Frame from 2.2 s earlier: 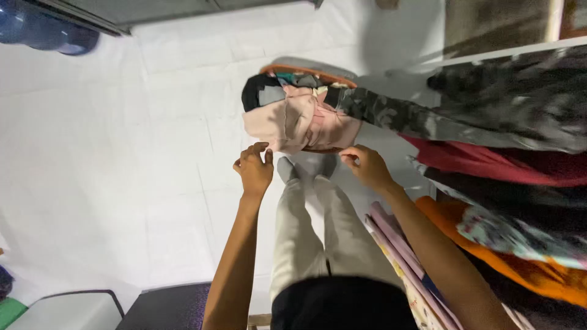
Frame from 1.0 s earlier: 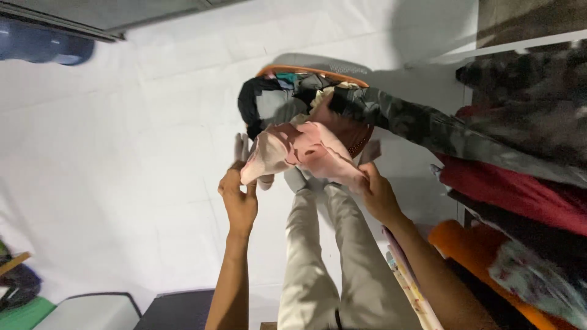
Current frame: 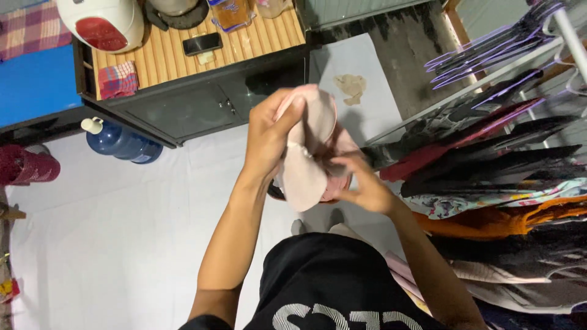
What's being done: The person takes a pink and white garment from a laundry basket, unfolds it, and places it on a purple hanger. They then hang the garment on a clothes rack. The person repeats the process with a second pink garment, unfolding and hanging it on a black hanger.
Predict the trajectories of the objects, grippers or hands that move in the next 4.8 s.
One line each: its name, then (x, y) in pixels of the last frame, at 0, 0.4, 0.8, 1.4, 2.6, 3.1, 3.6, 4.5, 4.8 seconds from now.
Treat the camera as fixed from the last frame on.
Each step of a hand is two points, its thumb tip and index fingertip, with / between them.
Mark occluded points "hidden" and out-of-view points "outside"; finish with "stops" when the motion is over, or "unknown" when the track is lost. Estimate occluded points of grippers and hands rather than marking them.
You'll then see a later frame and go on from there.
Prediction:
pink and white garment: (312, 151) (327, 153) (336, 160) (333, 165) (357, 170) (356, 173) (364, 177) (364, 164) (370, 164)
left hand: (307, 94)/(312, 93) (323, 107)/(326, 94) (299, 217)/(304, 175) (325, 139)/(334, 130) (326, 147)/(334, 147) (321, 151)/(334, 147) (330, 174)/(332, 168) (353, 149)/(358, 139) (346, 174)/(345, 162)
right hand: (334, 194)/(334, 161) (303, 178)/(320, 165) (367, 107)/(337, 107) (351, 189)/(361, 129) (385, 157)/(385, 148) (378, 173)/(381, 153) (390, 158)/(383, 143) (373, 171)/(391, 169) (387, 144)/(376, 136)

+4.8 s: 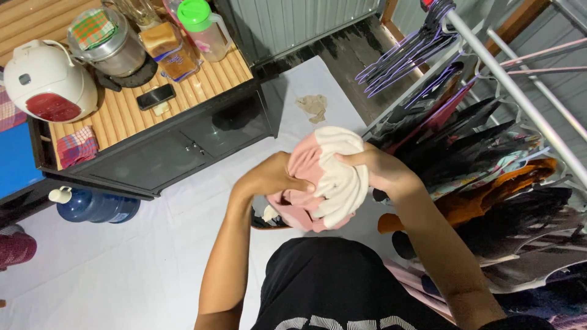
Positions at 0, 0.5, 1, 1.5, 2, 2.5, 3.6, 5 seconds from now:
pink and white garment: (323, 179) (323, 176) (325, 173) (335, 170) (338, 178) (332, 173) (332, 170) (323, 173)
left hand: (303, 190)/(304, 178) (320, 174)/(317, 147) (295, 156)/(274, 117) (326, 176)/(329, 185) (323, 183)/(331, 183) (308, 146)/(311, 145) (304, 176)/(304, 173) (294, 159)/(288, 159)
right hand: (329, 158)/(325, 151) (332, 172)/(342, 167) (326, 174)/(325, 144) (315, 172)/(328, 138) (319, 157)/(334, 141) (322, 166)/(328, 152) (329, 147)/(333, 138) (339, 155)/(349, 164)

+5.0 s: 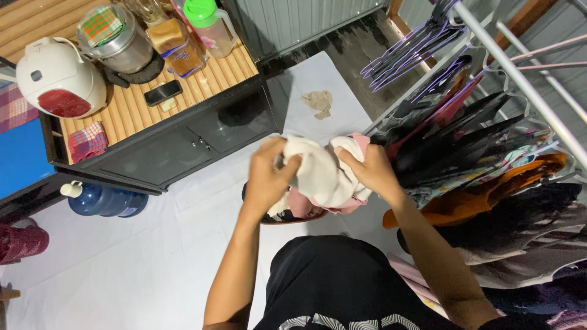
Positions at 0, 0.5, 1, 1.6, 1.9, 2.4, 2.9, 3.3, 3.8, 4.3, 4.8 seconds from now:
pink and white garment: (328, 172) (330, 186) (326, 181) (328, 177) (332, 174) (329, 178) (330, 183) (327, 177) (329, 184) (328, 184) (337, 176)
left hand: (299, 157)/(293, 157) (317, 157)/(318, 151) (305, 167)/(318, 149) (303, 160)/(300, 141) (300, 161)/(310, 154) (310, 158)/(322, 154) (312, 158)/(320, 155) (291, 147)/(293, 143) (291, 151)/(294, 150) (284, 140)/(286, 143) (311, 164)/(301, 153)
right hand: (344, 154)/(354, 163) (319, 171)/(319, 148) (337, 152)/(326, 144) (334, 161)/(327, 148) (342, 146)/(339, 138) (337, 150)/(331, 148) (328, 169)/(325, 153) (343, 163)/(331, 148) (323, 174)/(342, 175) (328, 193)/(344, 180) (342, 167)/(353, 166)

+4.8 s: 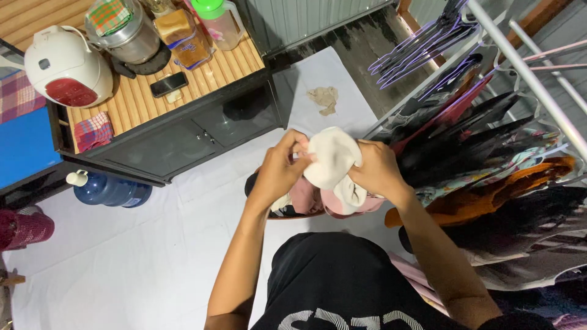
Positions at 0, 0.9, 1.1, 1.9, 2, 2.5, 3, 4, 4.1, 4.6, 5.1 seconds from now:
left hand: (316, 160)/(305, 149) (287, 141)/(289, 127) (312, 149)/(302, 131) (301, 150)/(298, 127) (298, 150)/(294, 130) (309, 162)/(309, 134) (314, 152)/(315, 143) (328, 166)/(328, 154) (333, 178)/(329, 149) (284, 148)/(279, 142) (273, 137)/(274, 133)
right hand: (345, 163)/(357, 163) (338, 167)/(337, 134) (313, 179)/(328, 116) (322, 178)/(338, 164) (328, 173)/(340, 159) (336, 172)/(347, 165) (342, 162)/(344, 165) (341, 165)/(347, 163) (345, 164)/(347, 164) (362, 155)/(353, 137) (368, 145)/(358, 133)

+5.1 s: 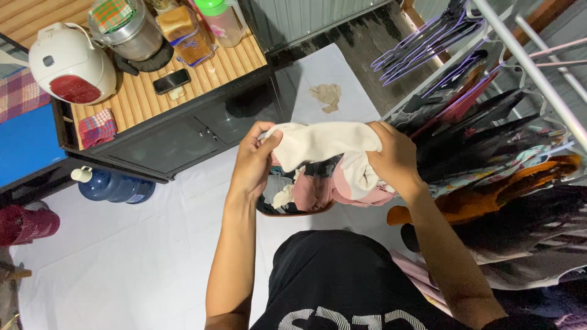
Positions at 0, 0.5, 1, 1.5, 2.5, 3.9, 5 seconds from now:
pink and white garment: (349, 160) (353, 159) (342, 163) (334, 183) (348, 156) (288, 165) (356, 116)
left hand: (276, 133)/(277, 129) (250, 128)/(256, 119) (281, 129)/(272, 116) (311, 139)/(305, 132) (271, 136)/(258, 120) (280, 106)/(284, 108) (319, 164)/(316, 164)
right hand: (372, 142)/(362, 129) (375, 136)/(369, 126) (337, 180)/(347, 117) (327, 149)/(333, 125) (361, 123)/(373, 95) (285, 188)/(309, 191) (374, 99)/(355, 56)

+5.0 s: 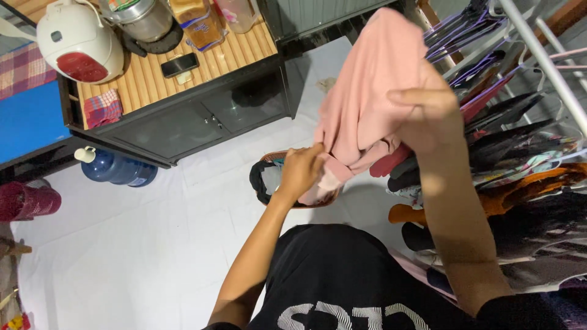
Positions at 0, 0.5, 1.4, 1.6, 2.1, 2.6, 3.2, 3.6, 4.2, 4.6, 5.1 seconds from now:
pink and white garment: (367, 110) (353, 113) (327, 154) (313, 155) (295, 152) (317, 163) (324, 159) (316, 161) (323, 164) stops
left hand: (325, 157)/(322, 158) (232, 147)/(227, 155) (315, 114)/(313, 123) (304, 106)/(300, 120) (249, 110)/(247, 129) (285, 137)/(281, 98) (318, 136)/(315, 137) (299, 143)/(307, 142) (303, 152)/(305, 147) (301, 151)/(315, 140) (307, 152)/(315, 140)
right hand: (390, 93)/(373, 47) (435, 49)/(425, 57) (346, 146)/(346, 160) (331, 149)/(335, 151) (333, 125)/(325, 121) (319, 157)/(299, 134) (357, 138)/(355, 134) (343, 130)/(333, 123) (333, 139)/(324, 119) (343, 150)/(336, 140) (330, 161)/(331, 140)

